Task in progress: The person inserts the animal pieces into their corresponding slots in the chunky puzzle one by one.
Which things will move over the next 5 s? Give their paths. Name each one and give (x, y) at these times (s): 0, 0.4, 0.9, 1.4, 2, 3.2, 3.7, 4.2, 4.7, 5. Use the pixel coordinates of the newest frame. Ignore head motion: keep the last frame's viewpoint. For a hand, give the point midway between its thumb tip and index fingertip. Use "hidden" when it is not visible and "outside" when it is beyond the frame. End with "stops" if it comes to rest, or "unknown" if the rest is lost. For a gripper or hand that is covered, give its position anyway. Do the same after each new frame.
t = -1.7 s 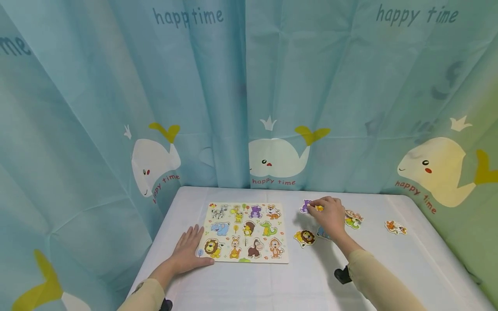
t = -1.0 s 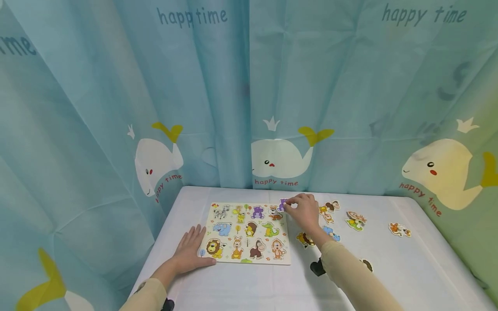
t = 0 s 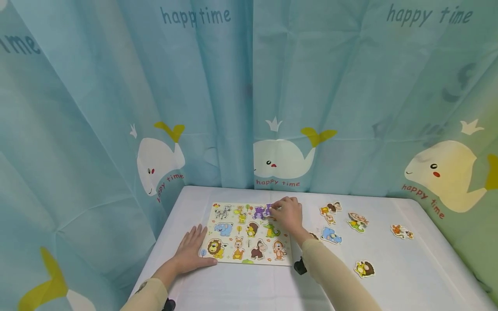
purple hippo puzzle piece: (269, 210) (264, 211) (259, 212) stops
right hand: (271, 210) (266, 211) (261, 212) (259, 213) (259, 213) (260, 213) (268, 207) (277, 204) (288, 205) (294, 206)

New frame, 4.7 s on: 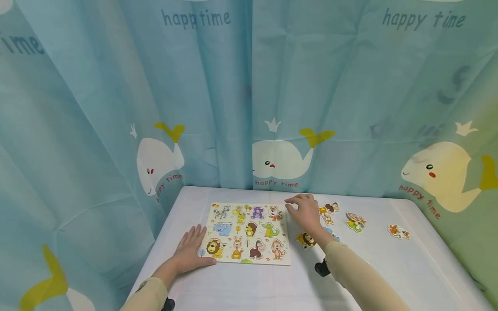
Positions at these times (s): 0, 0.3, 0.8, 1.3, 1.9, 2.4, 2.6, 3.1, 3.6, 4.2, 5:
right hand: (286, 205) (292, 205) (298, 211) (314, 216) (348, 219) (367, 225) (370, 226) (375, 230) (375, 231) (382, 232) (400, 236)

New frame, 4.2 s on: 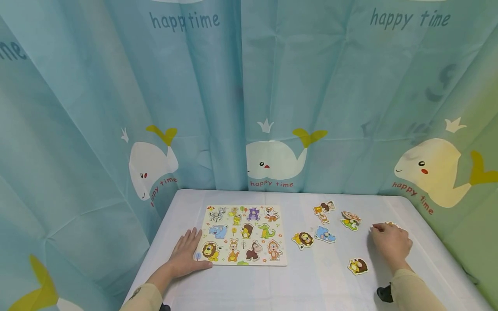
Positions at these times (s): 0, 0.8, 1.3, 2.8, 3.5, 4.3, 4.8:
orange tiger puzzle piece: (391, 225) (389, 226) (390, 225) (388, 224) (382, 221) (346, 207) (325, 204)
right hand: (376, 230) (395, 233) (400, 232) (400, 235) (392, 225) (351, 209) (328, 206)

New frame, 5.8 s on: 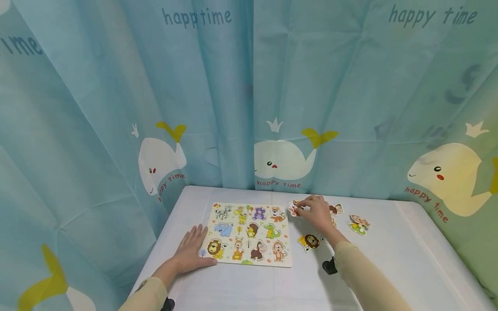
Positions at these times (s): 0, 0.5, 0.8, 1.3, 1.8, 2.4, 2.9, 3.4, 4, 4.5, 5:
orange tiger puzzle piece: (295, 208) (285, 211) (280, 212) stops
right hand: (296, 210) (284, 214) (280, 214) (277, 215) (277, 215) (276, 216) (276, 216) (276, 216) (277, 217) (277, 217) (282, 214)

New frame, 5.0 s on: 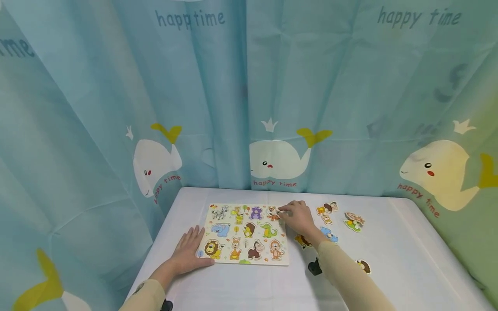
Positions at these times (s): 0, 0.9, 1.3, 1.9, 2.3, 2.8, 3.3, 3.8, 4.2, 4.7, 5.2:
right hand: (279, 213) (319, 215) (331, 223) (330, 237) (330, 237) (330, 238) (335, 237) stops

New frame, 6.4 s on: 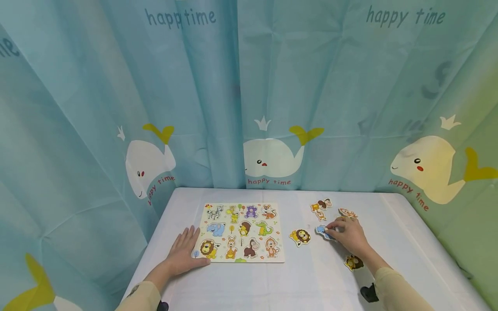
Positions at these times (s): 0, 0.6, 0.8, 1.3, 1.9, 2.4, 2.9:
blue elephant puzzle piece: (323, 232) (300, 220) (289, 217) (261, 215) (235, 220) (222, 224) (215, 228)
right hand: (327, 232) (303, 220) (292, 218) (264, 216) (236, 220) (223, 225) (216, 227)

